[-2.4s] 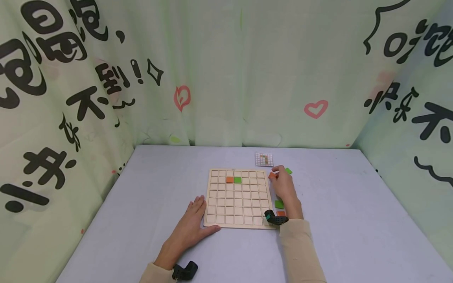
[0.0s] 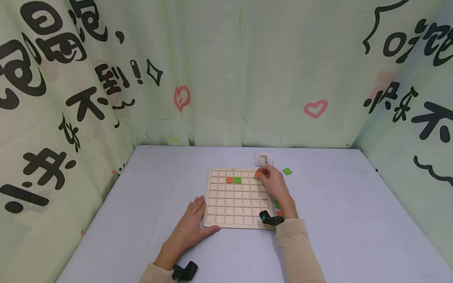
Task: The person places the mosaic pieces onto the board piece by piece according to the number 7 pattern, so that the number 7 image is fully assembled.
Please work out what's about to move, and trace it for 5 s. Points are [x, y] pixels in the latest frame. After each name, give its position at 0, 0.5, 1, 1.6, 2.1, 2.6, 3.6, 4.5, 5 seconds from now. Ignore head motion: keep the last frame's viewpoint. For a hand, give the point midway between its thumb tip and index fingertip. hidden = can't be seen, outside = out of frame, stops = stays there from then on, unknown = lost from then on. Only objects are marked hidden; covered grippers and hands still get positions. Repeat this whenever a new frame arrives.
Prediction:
orange square mosaic tile: [258, 175] [253, 176] [249, 178] [247, 179] stops
right hand: [264, 171] [259, 173] [255, 174] [253, 176] [253, 177] [252, 177] [252, 178] [252, 176] [256, 173]

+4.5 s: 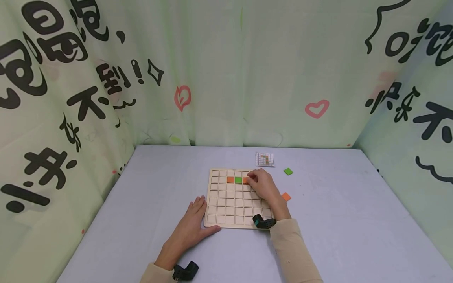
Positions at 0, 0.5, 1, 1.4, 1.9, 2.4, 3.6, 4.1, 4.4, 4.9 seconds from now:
right hand: [253, 176] [257, 173] [263, 171] [266, 170] [272, 169] [279, 167] [292, 168] stops

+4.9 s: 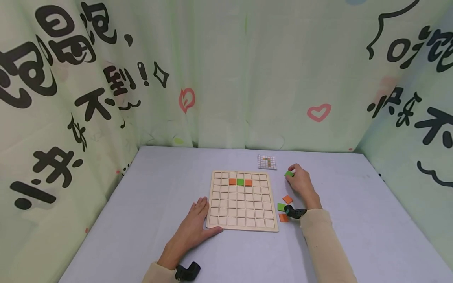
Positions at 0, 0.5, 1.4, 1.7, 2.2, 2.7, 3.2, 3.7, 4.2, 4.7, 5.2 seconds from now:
green square mosaic tile: [290, 174] [288, 174] [281, 172] [277, 173] [273, 175] [271, 176] [268, 177] [263, 178] [257, 182] [252, 186] [250, 188]
right hand: [293, 172] [292, 172] [286, 171] [283, 171] [280, 172] [278, 173] [275, 175] [270, 177] [264, 180] [259, 182] [256, 184]

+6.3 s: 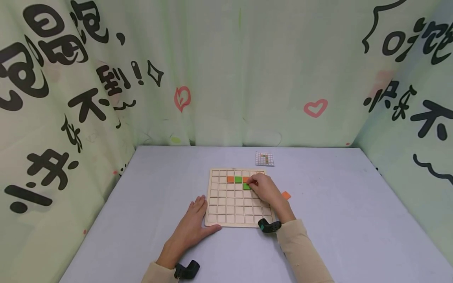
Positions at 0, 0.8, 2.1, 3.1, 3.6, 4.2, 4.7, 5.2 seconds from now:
right hand: [253, 184] [252, 184] [254, 180] [258, 181] [265, 181] [272, 179] [279, 178] [283, 179]

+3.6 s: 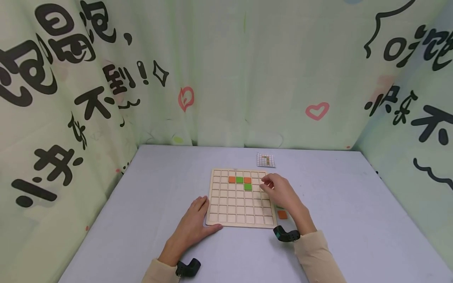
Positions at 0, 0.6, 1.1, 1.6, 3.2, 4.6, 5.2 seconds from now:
right hand: [266, 182] [273, 180] [280, 179] [284, 181] [289, 191] stops

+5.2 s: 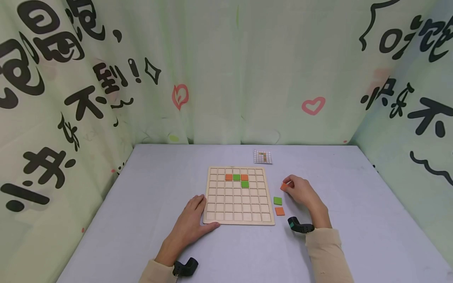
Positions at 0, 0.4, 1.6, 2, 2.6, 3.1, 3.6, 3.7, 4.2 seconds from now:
orange square mosaic tile: [284, 187] [283, 186] [276, 183] [274, 182] [270, 183] [267, 184] [264, 183] [264, 184] [261, 185]
right hand: [288, 185] [289, 184] [283, 180] [281, 180] [277, 180] [274, 181] [272, 181] [271, 181] [268, 181]

